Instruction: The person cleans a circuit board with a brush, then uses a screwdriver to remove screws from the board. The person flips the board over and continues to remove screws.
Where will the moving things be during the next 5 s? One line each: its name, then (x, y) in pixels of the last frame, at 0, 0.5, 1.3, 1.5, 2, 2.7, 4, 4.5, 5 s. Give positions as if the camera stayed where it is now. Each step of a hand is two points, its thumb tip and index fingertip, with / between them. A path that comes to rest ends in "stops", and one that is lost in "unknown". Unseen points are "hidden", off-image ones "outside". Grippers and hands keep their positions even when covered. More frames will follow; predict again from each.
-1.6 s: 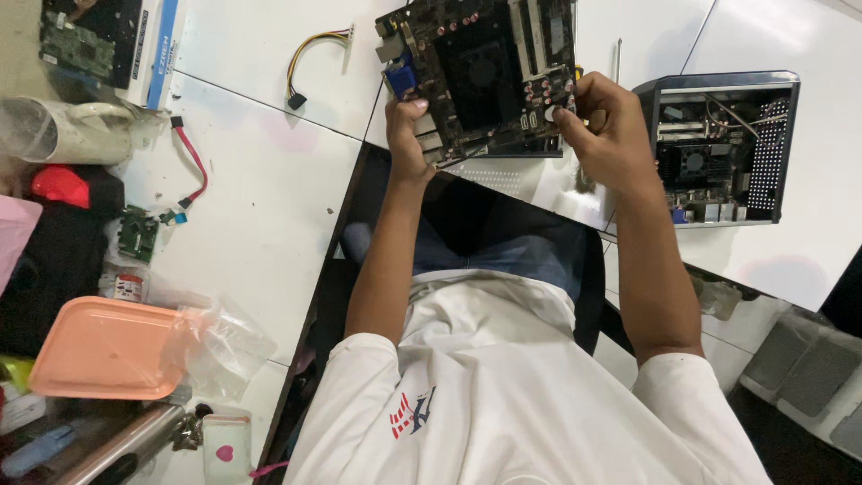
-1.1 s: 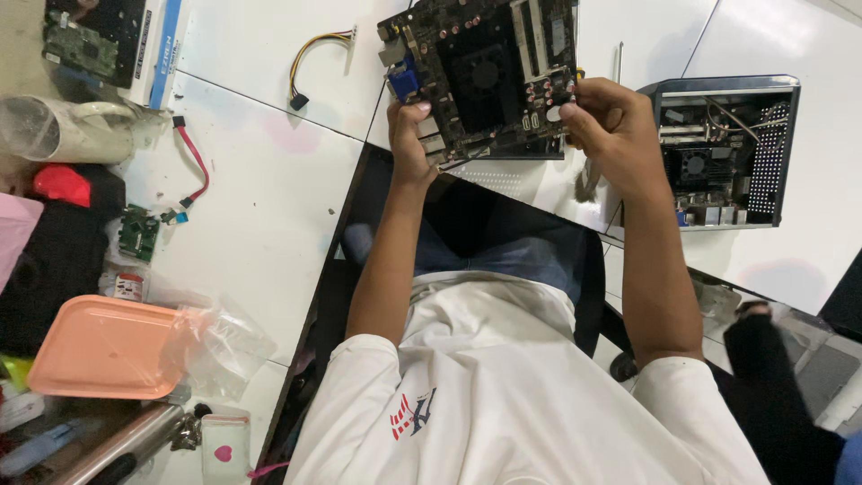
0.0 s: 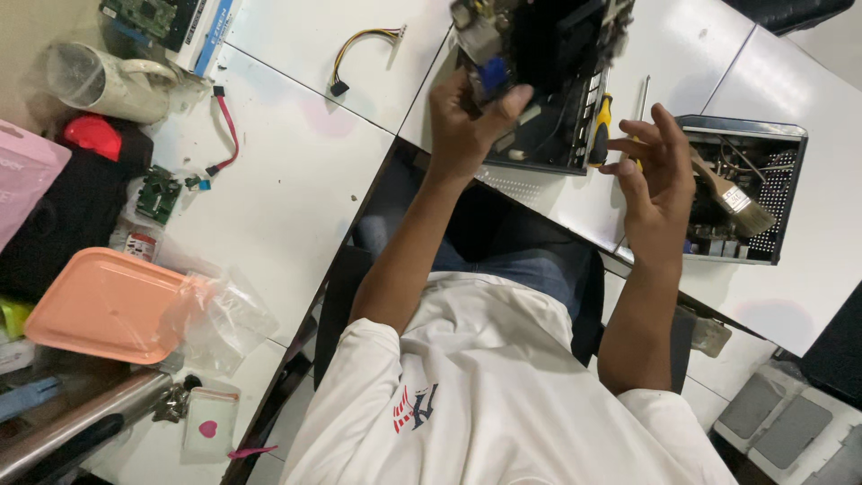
black motherboard: (541, 40) (620, 119) (578, 70) (580, 78) (573, 80) (556, 82) (550, 90) (556, 91) (611, 57)
yellow and black power cable: (354, 39) (354, 39) (354, 39) (354, 39) (354, 39) (355, 25) hidden hidden outside
left hand: (526, 94)/(494, 112) (583, 157)/(607, 135) (524, 101)/(520, 62) (522, 102)/(520, 64) (521, 100)/(518, 72) (394, 56)/(367, 13) unknown
right hand: (623, 159)/(656, 110) (652, 162)/(665, 116) (609, 128)/(606, 86) (607, 114)/(608, 92) (631, 108)/(610, 131) (620, 102)/(605, 128) (615, 111)/(591, 122) (619, 118)/(595, 137) (657, 99)/(641, 94)

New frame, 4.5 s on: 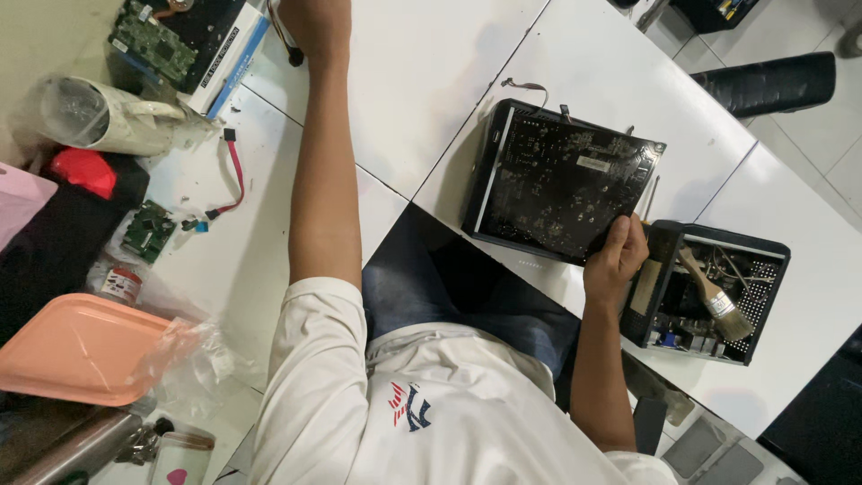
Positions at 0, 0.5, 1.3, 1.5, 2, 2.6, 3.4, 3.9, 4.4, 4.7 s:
black motherboard: (568, 183) (628, 175) (678, 207) (663, 221) (610, 228) (536, 193) (532, 196) (528, 193) stops
black computer case cover: (488, 164) (488, 164) (508, 175) (476, 167) (429, 24) (418, 58) stops
large yellow and black screwdriver: (657, 234) (657, 234) (657, 234) (657, 234) (657, 234) (657, 234) (657, 234) (600, 227) (605, 271) (523, 265)
right hand: (625, 223)/(599, 233) (666, 224)/(651, 213) (708, 277)/(708, 259) (699, 281)/(683, 257) (654, 273)/(636, 294) (583, 216)/(570, 237) (609, 241)/(635, 226) (590, 236)/(615, 214) (654, 197)/(674, 177) (578, 172)/(601, 149)

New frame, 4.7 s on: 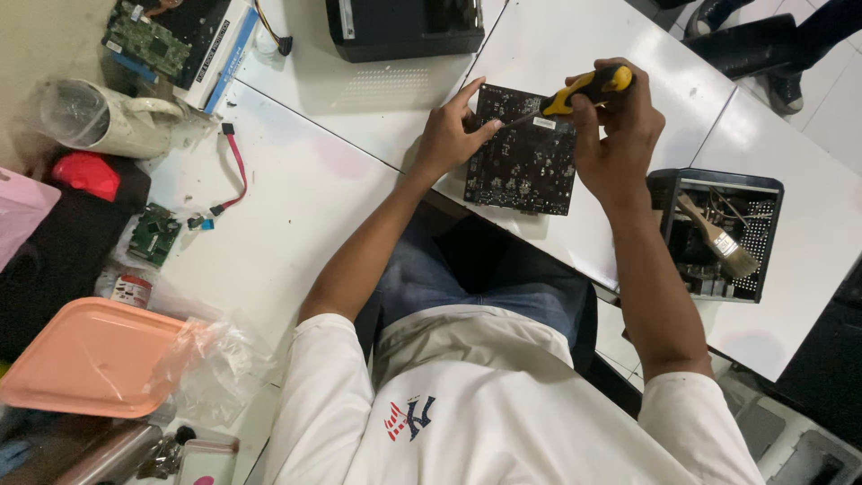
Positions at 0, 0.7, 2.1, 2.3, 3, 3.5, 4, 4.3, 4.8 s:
large yellow and black screwdriver: (560, 102) (541, 101) (535, 104) (523, 110) (516, 109) (557, 98) (610, 145) (601, 161) (592, 172)
right hand: (579, 95)/(598, 70) (577, 84)/(597, 60) (586, 84)/(576, 64) (567, 70)/(564, 55) (564, 91)/(567, 89) (612, 101)/(606, 68) (620, 165)/(636, 142) (583, 188)/(599, 163) (627, 213)/(648, 176)

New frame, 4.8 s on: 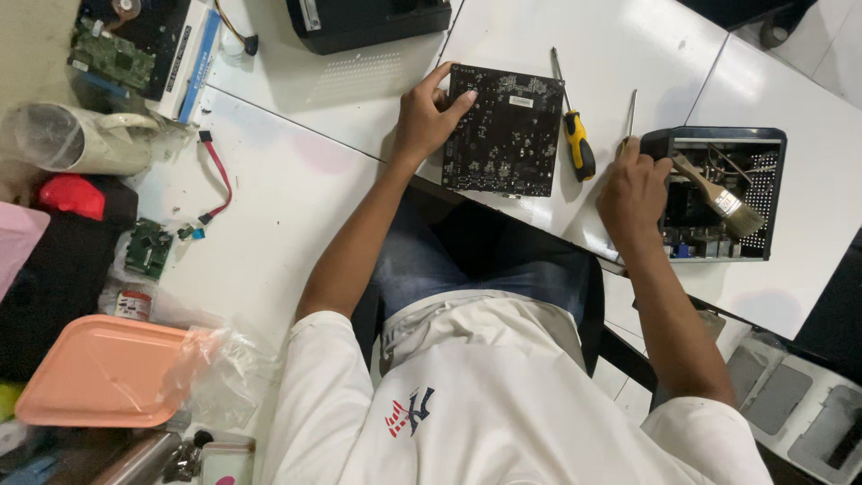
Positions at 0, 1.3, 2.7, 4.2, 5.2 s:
small yellow and black screwdriver: (626, 141) (522, 82) (510, 79) (532, 63) hidden
right hand: (621, 179)/(639, 137) (538, 56)/(552, 66) (515, 65)/(528, 56) (547, 65)/(548, 41) (590, 147)/(607, 120)

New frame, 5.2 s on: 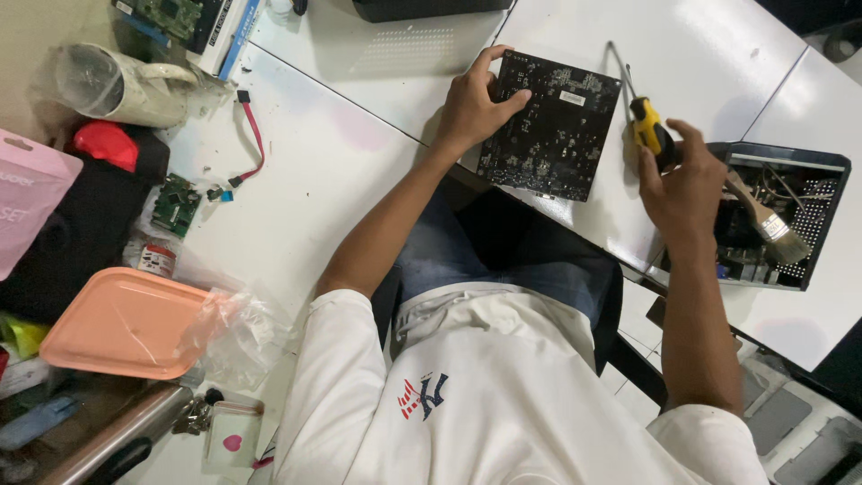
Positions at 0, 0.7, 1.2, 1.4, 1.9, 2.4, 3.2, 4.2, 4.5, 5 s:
large yellow and black screwdriver: (642, 113) (590, 102) (576, 94) (565, 102) (573, 77) (570, 48) (537, 32) (530, 51) (527, 54) (535, 81)
left hand: (527, 93)/(511, 51) (521, 89)/(512, 48) (522, 89)/(509, 48) (521, 89)/(509, 49) (524, 90)/(507, 45) (524, 91)/(508, 52) (507, 91)/(494, 68) (540, 98)/(540, 88) (552, 106)/(545, 85) (539, 106)/(509, 110)
right hand: (643, 151)/(667, 125) (650, 88)/(660, 81) (633, 80)/(647, 74) (608, 96)/(630, 81) (616, 42)/(646, 50) (595, 52)/(614, 57) (589, 75)/(558, 66) (541, 87)/(534, 45) (541, 77)/(534, 60) (559, 89)/(561, 96)

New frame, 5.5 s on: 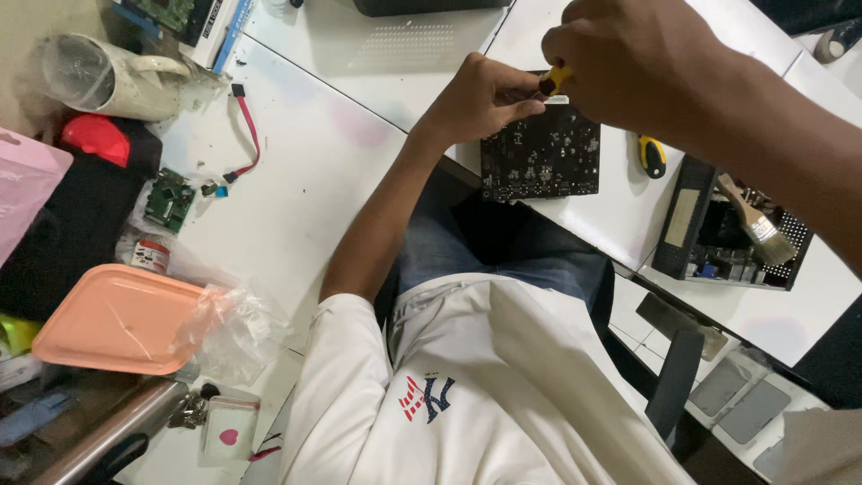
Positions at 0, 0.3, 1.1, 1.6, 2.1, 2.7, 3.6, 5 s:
black motherboard: (541, 135) (542, 135) (542, 134) (540, 132) (543, 133) (555, 125) (547, 108) (546, 108)
large yellow and black screwdriver: (554, 81) (546, 80) hidden hidden hidden (547, 94) (566, 129) hidden
left hand: (544, 109)/(548, 95) (546, 113)/(539, 93) (532, 107)/(530, 103) (540, 115)/(539, 107) (532, 112)/(510, 114) (542, 118)/(537, 101) (507, 129)/(479, 131) (505, 133)/(467, 144)
right hand: (573, 70)/(583, 69) (551, 68)/(575, 75) (574, 83)/(553, 91) (551, 86)/(552, 91) (555, 89)/(562, 107) (561, 76)/(599, 78) (566, 130)/(599, 138) (555, 143)/(533, 135)

